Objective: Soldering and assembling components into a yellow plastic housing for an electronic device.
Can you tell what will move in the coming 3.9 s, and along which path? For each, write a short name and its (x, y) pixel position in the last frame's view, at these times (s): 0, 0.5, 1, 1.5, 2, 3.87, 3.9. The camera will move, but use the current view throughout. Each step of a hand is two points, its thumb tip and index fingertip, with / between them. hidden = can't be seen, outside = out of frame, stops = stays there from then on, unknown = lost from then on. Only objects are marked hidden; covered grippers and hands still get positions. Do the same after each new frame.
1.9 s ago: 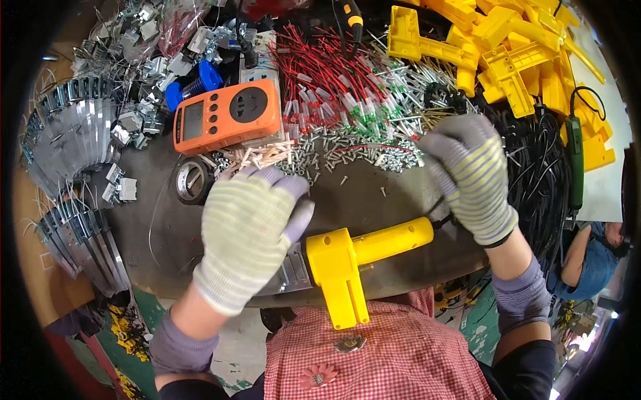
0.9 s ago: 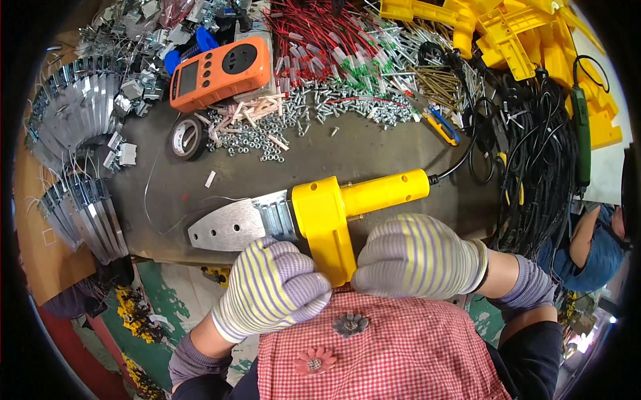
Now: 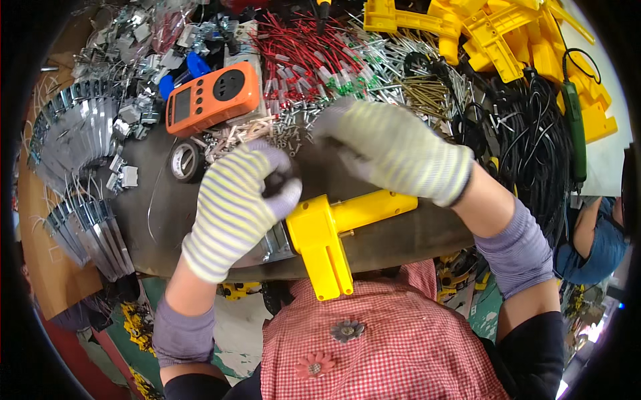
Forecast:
yellow housing assembly with metal heating plate: (314, 226) (320, 227) (324, 226) (342, 224) (341, 225) (323, 222) (324, 223)
green electric screwdriver: (575, 130) (575, 130) (575, 130) (575, 130) (575, 130) (539, 198) (540, 195)
left hand: (285, 186)/(284, 174) (295, 230)/(301, 207) (311, 234)/(311, 194) (379, 228)/(378, 187) (364, 232)/(369, 192) (386, 217)/(371, 195) (386, 217)/(371, 195)
right hand: (342, 149)/(326, 133) (390, 203)/(379, 169) (289, 148)/(284, 142) (408, 224)/(399, 190) (386, 241)/(377, 221) (477, 215)/(445, 135) (470, 213)/(439, 135)

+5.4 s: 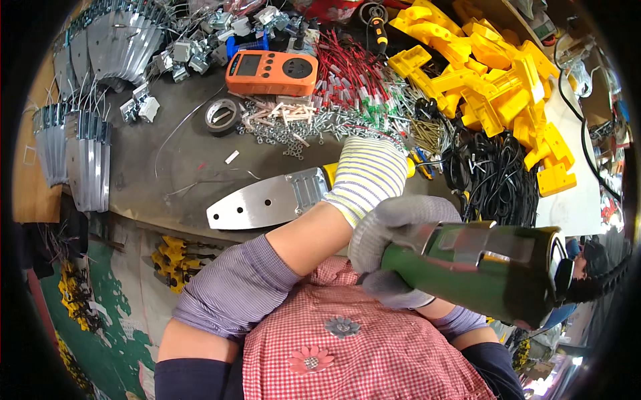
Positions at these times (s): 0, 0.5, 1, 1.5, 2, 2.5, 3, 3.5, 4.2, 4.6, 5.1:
yellow housing assembly with metal heating plate: (351, 183) (351, 184) (355, 207) (358, 218) (355, 219) (351, 218) (342, 221) (345, 221) (348, 220) (349, 221) (344, 219)
green electric screwdriver: (466, 268) (495, 250) (532, 263) (488, 144) (466, 171) (472, 185) (461, 189) (454, 186) stops
left hand: (392, 172)/(385, 170) (393, 170)/(386, 169) (407, 209)/(400, 187) (338, 244)/(338, 198) (336, 244)/(335, 189) (318, 252)/(317, 190) (315, 252)/(310, 193) (320, 252)/(314, 195) (321, 252)/(318, 195) stops
right hand: (364, 299)/(381, 241) (432, 273)/(419, 219) (470, 310)/(436, 180) (463, 181)/(399, 116) (440, 182)/(417, 139) (524, 179)/(499, 156) (508, 182)/(484, 165) (498, 179)/(475, 168) (497, 173)/(474, 166) stops

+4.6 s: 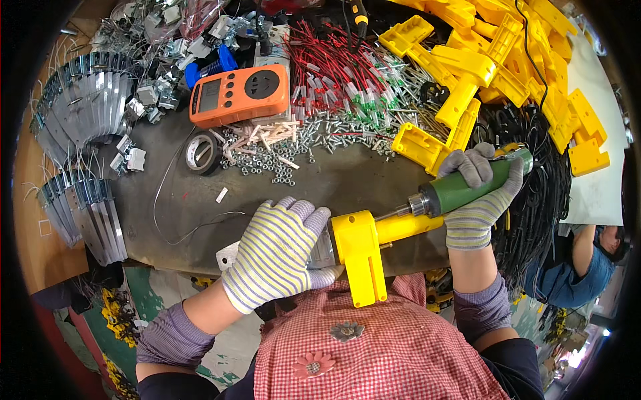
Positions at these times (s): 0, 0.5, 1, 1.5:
green electric screwdriver: (470, 184) (469, 184) (488, 215) (476, 222)
right hand: (523, 159)/(495, 157) (523, 161)/(496, 157) (541, 199)/(517, 184) (530, 208)/(501, 191)

